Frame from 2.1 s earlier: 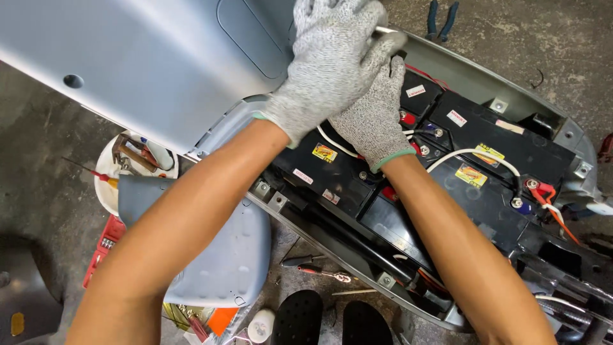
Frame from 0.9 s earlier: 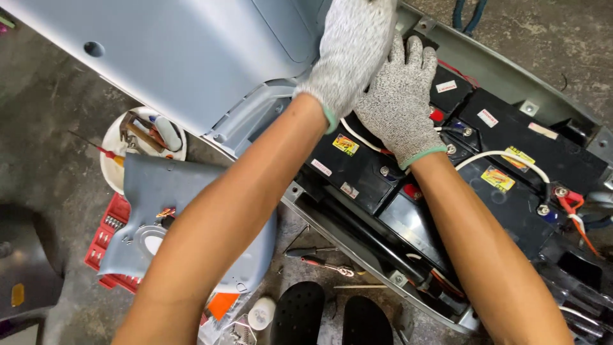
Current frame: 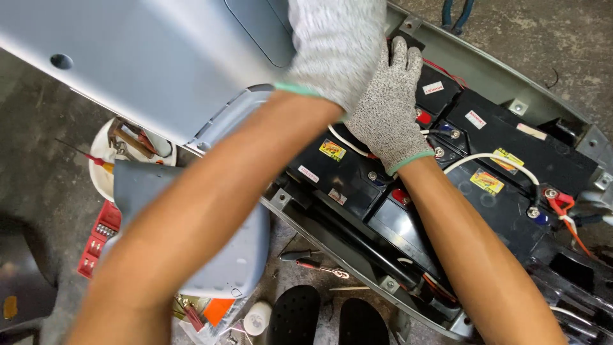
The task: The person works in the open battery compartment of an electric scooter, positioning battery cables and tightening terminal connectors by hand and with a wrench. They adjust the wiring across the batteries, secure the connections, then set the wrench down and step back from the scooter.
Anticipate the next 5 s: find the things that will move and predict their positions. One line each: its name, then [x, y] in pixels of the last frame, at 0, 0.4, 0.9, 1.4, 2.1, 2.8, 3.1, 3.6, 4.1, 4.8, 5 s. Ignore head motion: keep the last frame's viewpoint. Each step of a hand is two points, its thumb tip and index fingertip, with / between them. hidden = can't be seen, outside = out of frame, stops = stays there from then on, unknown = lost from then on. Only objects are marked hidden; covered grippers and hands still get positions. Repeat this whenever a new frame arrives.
metal T-handle socket wrench: hidden hidden hidden outside outside outside [419, 6] [469, 37] [479, 32] hidden hidden
right hand: [337, 100]/[366, 45] [336, 92]/[360, 43] [338, 90]/[368, 44] [338, 83]/[370, 47] [353, 67]/[373, 47] [327, 94]/[363, 40] [397, 65]/[399, 49] [435, 146]/[468, 93] [452, 119]/[459, 84] [448, 115]/[448, 94] [449, 111]/[444, 81]

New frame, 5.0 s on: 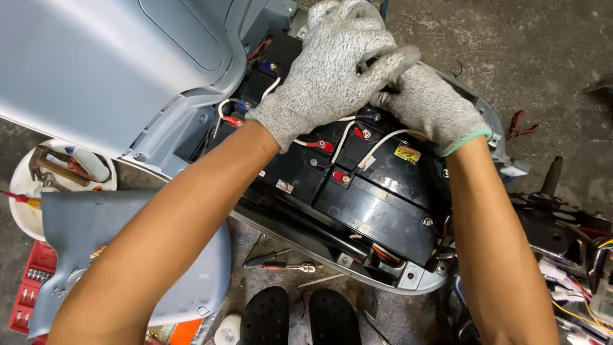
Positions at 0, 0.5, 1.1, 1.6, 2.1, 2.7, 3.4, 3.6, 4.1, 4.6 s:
metal T-handle socket wrench: hidden hidden hidden hidden hidden hidden [427, 91] [436, 55] [436, 77] hidden
left hand: [410, 64]/[391, 59] [409, 62]/[384, 62] [397, 71]/[384, 65] [406, 80]/[373, 83] [405, 78]/[383, 76] [371, 98]/[392, 67] [405, 95]/[417, 77] [417, 73]/[413, 54] [464, 96]/[426, 78] [397, 88]/[422, 60]
right hand: [367, 99]/[359, 73] [368, 99]/[359, 69] [373, 97]/[375, 80] [357, 102]/[359, 86] [339, 99]/[347, 69] [360, 104]/[364, 75] [408, 150]/[400, 124] [323, 193]/[335, 174] [273, 150]/[306, 107] [289, 160]/[297, 130]

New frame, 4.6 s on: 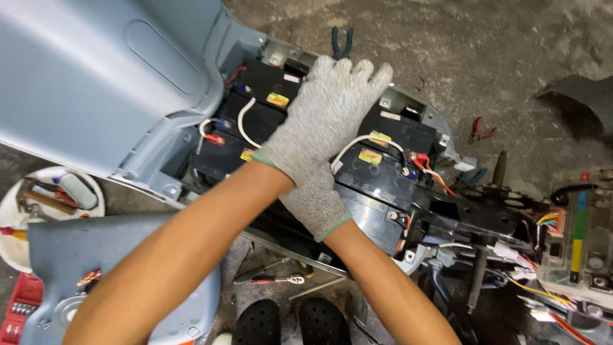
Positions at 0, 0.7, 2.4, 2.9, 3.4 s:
left hand: [360, 102]/[377, 77] [128, 210]/[132, 185] unknown
right hand: [273, 173]/[278, 146] [255, 170]/[282, 124] [419, 274]/[414, 255] [416, 278]/[415, 256] [416, 260]/[413, 244]

